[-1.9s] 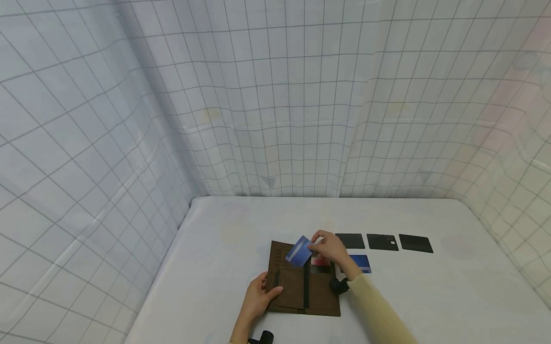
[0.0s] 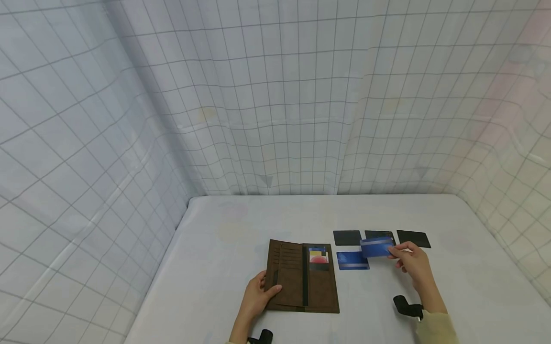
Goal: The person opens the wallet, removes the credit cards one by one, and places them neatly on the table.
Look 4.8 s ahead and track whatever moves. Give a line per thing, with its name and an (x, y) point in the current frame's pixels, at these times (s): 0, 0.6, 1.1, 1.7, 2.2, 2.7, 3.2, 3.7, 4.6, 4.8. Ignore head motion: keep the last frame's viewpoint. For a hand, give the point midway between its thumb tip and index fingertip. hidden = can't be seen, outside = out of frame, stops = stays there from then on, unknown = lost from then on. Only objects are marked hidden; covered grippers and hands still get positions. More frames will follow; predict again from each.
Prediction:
blue card with a pale stripe: (377, 247) (389, 259) stops
right hand: (381, 248) (394, 261) (397, 266) (396, 266) (395, 259) (347, 248) (321, 247) (317, 248) stops

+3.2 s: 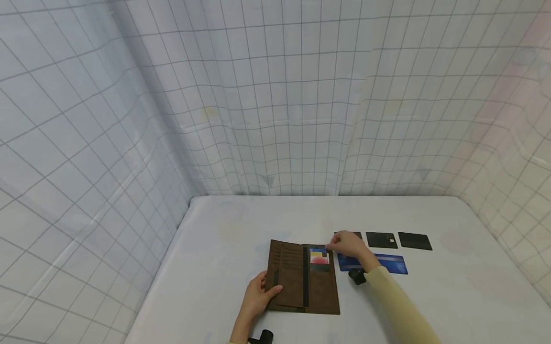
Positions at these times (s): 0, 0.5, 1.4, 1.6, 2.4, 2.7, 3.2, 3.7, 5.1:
left hand: (269, 278) (269, 278) (269, 278) (267, 277) (288, 284) stops

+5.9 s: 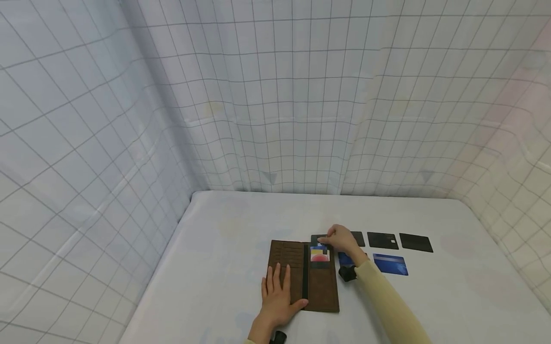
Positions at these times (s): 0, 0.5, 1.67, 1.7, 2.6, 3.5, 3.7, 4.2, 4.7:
black VIP card: (320, 243) (320, 242) (322, 240) (322, 240) (325, 239) (331, 238) (334, 238) (344, 235) (364, 235)
right hand: (315, 239) (314, 239) (317, 233) (318, 233) (327, 235) (333, 237) (335, 236) (346, 235) (367, 236)

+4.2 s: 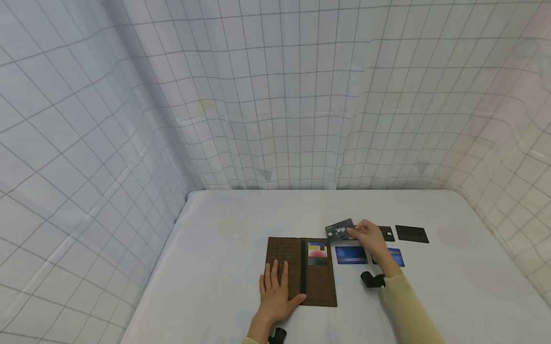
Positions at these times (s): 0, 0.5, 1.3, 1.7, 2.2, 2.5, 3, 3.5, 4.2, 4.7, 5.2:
black VIP card: (341, 230) (361, 229) (408, 243) (420, 254) (422, 259) stops
right hand: (343, 230) (364, 230) (412, 247) (423, 258) (428, 263) (427, 263) (427, 263) (426, 263) (414, 255) (342, 251) (319, 246)

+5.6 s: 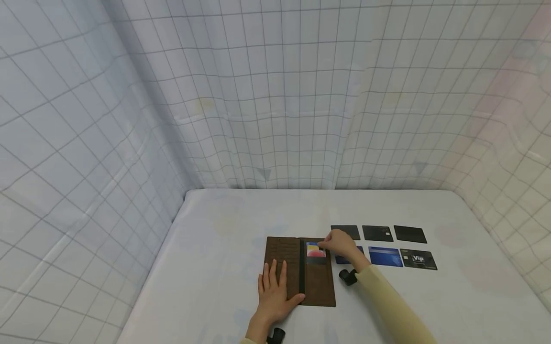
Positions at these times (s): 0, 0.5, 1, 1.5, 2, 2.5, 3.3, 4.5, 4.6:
right hand: (313, 246) (313, 246) (311, 243) (313, 242) (313, 239) (312, 241) (313, 236) (314, 232) (315, 230)

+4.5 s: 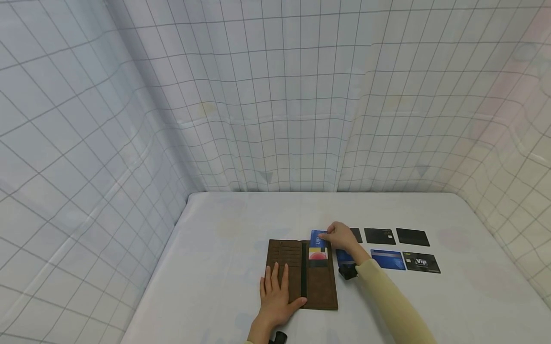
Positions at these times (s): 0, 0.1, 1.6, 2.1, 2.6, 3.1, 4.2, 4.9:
blue VIP card: (319, 241) (320, 239) (328, 238) (329, 237) (332, 236) (338, 233) (357, 266) (355, 279)
right hand: (316, 235) (318, 232) (329, 234) (332, 234) (335, 234) (343, 232) (363, 265) (361, 279)

